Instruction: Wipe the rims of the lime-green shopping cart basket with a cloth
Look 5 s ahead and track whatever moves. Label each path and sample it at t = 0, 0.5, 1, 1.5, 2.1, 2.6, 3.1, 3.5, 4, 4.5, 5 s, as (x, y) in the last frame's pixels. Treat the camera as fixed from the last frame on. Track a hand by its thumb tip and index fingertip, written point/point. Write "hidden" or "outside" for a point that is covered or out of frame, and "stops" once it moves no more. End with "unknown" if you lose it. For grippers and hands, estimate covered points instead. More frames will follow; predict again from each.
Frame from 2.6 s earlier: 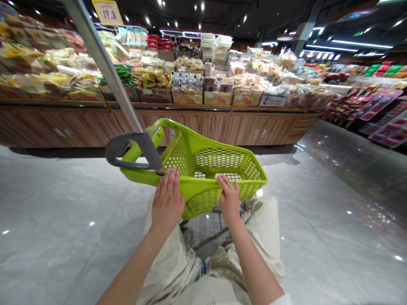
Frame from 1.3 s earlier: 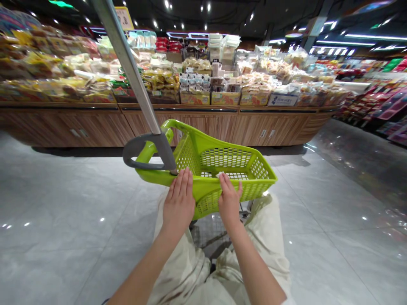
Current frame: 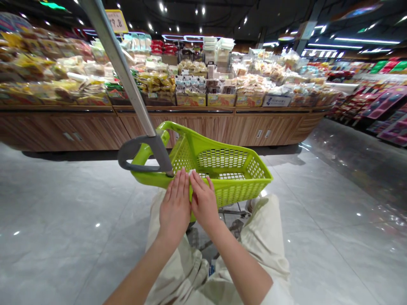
small white cloth: (191, 172) (206, 174) (198, 176) (192, 174) (200, 176) (192, 174) (194, 175) (230, 177) (227, 178) (205, 176) (190, 174)
right hand: (195, 194)/(187, 174) (216, 197)/(205, 174) (208, 197)/(198, 174) (200, 197)/(188, 175) (209, 198)/(197, 175) (200, 200)/(190, 175) (202, 200)/(194, 174) (232, 198)/(225, 176) (232, 200)/(225, 176) (214, 201)/(203, 176) (197, 200)/(188, 175)

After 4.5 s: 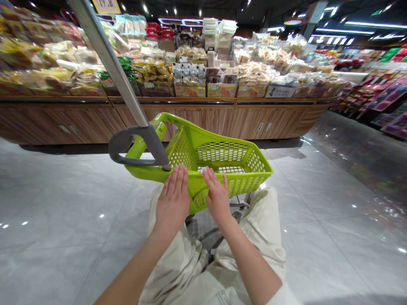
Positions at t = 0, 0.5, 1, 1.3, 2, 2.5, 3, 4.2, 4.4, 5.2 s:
small white cloth: (204, 169) (189, 168) (219, 171) (197, 171) (209, 171) (193, 171) (192, 169) (212, 170) (189, 169) (220, 172)
right hand: (214, 195)/(202, 169) (197, 194)/(187, 169) (226, 194)/(217, 170) (207, 193)/(196, 170) (220, 194)/(209, 171) (203, 193)/(191, 170) (202, 192)/(192, 170) (220, 190)/(210, 169) (198, 191)/(186, 170) (227, 194)/(218, 172)

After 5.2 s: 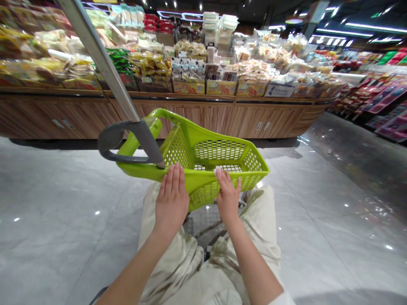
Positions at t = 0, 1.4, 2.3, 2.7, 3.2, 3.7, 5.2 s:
small white cloth: (217, 170) (223, 171) (183, 166) (229, 172) (213, 170) (187, 168) (213, 169)
right hand: (224, 192)/(216, 170) (227, 189)/(220, 168) (189, 186)/(180, 167) (234, 187)/(227, 170) (223, 187)/(213, 169) (195, 188)/(183, 168) (223, 189)/(212, 169)

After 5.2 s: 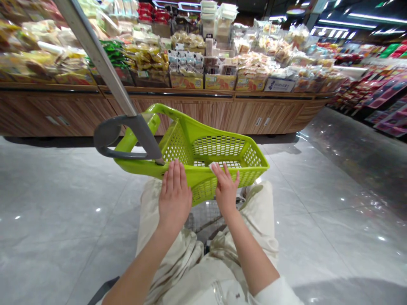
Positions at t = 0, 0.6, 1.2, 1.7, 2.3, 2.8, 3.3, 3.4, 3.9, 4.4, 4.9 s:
small white cloth: (212, 165) (193, 164) (189, 165) (196, 164) (236, 167) (236, 165) (240, 164) (231, 166) (235, 165) (243, 165) (262, 165)
left hand: (188, 187)/(182, 163) (187, 185)/(182, 162) (187, 186)/(183, 162) (187, 182)/(183, 161) (233, 185)/(240, 166) (226, 183)/(228, 166) (226, 183)/(228, 166) (226, 183)/(228, 166) (226, 184)/(228, 166) (225, 187)/(230, 167) (223, 187)/(228, 168)
right hand: (223, 185)/(212, 165) (206, 185)/(192, 164) (201, 186)/(188, 164) (207, 185)/(195, 163) (238, 181)/(230, 164) (244, 182)/(236, 163) (246, 180)/(239, 163) (239, 182)/(229, 165) (243, 182)/(234, 163) (247, 183)/(241, 164) (262, 180)/(260, 163)

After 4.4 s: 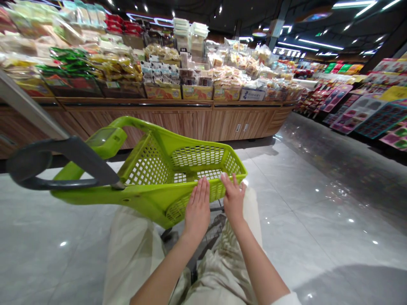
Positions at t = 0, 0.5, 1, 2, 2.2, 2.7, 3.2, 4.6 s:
small white cloth: (223, 176) (242, 174) (241, 173) (241, 173) (217, 176) (227, 174) (239, 173) (206, 177)
right hand: (229, 194)/(221, 175) (244, 188)/(240, 172) (243, 189)/(238, 172) (245, 188)/(239, 172) (224, 194)/(215, 175) (233, 190)/(225, 173) (242, 188)/(236, 172) (215, 195)/(203, 178)

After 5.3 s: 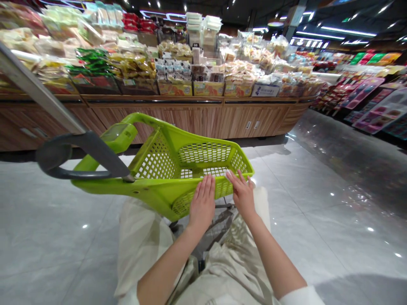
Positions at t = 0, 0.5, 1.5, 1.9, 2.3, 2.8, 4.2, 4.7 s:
small white cloth: (228, 174) (220, 174) (231, 172) (249, 171) (219, 175) (247, 171) (251, 171) (234, 170)
right hand: (236, 189)/(225, 173) (227, 191)/(217, 174) (236, 189)/(228, 172) (253, 185)/(246, 170) (224, 186)/(215, 175) (251, 185)/(244, 169) (254, 183)/(250, 167) (239, 187)/(232, 169)

